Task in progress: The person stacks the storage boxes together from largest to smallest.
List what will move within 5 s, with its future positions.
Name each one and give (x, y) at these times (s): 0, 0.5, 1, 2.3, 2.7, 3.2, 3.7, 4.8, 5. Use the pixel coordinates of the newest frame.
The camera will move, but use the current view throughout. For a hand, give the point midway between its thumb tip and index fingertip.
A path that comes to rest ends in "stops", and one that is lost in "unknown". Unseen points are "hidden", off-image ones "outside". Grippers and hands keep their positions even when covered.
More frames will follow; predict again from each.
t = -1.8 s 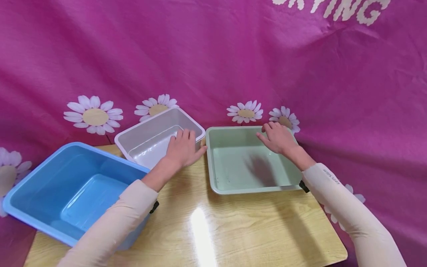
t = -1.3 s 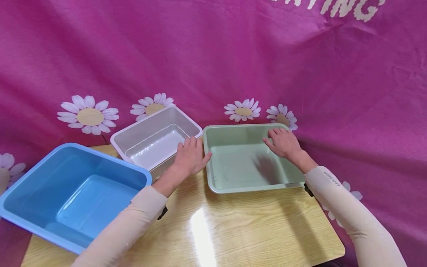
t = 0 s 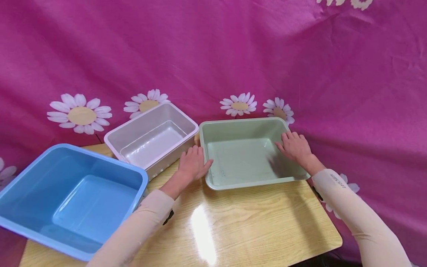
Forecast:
green plastic storage box: (249, 154) (249, 154) (249, 153) (249, 154) (249, 155) (249, 158) (251, 161) (247, 170) (245, 173)
left hand: (208, 155) (208, 158) (208, 160) (208, 160) (207, 161) (206, 165) (207, 169) (201, 182) (198, 185)
right hand: (281, 142) (289, 145) (293, 147) (296, 152) (296, 154) (298, 156) (301, 157) (299, 164) (297, 166)

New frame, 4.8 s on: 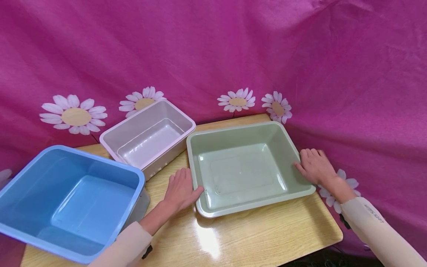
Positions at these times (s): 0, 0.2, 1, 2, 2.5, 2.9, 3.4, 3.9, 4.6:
green plastic storage box: (246, 168) (243, 171) (234, 181) (221, 192) (217, 198) stops
left hand: (199, 181) (197, 184) (186, 196) (171, 208) (166, 212) (165, 212) (166, 212) (165, 208) (172, 205)
right hand: (299, 161) (297, 162) (290, 168) (278, 176) (274, 182) (273, 183) (273, 183) (272, 182) (269, 174)

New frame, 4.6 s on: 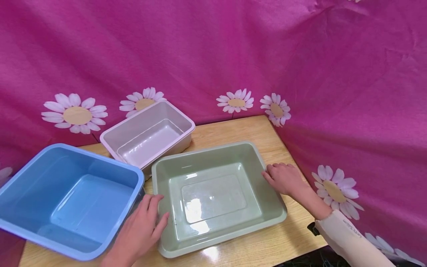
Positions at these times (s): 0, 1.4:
left hand: (170, 202) (84, 175)
right hand: (266, 174) (223, 172)

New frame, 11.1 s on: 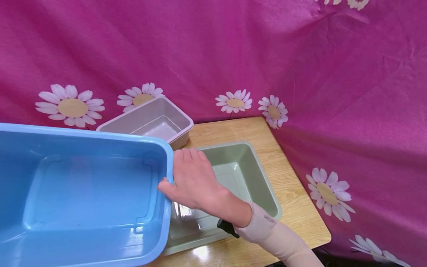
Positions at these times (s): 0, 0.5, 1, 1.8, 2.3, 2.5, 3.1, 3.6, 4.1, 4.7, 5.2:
blue plastic storage box: (77, 194) (96, 190) (124, 179) (167, 179) (191, 182) (195, 183) (211, 186) (213, 189) (215, 189) (213, 189) (212, 188)
right hand: (176, 172) (201, 167) (225, 159) (254, 154) (266, 149) (268, 149) (273, 150) (268, 153) (267, 155) (263, 155) (261, 156)

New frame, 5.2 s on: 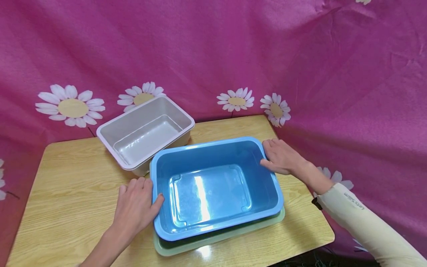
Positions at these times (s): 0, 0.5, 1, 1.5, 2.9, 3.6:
left hand: (162, 191) (161, 191) (161, 188) (161, 185) (137, 170) (125, 161)
right hand: (263, 155) (259, 156) (258, 156) (258, 154) (244, 138) (229, 132)

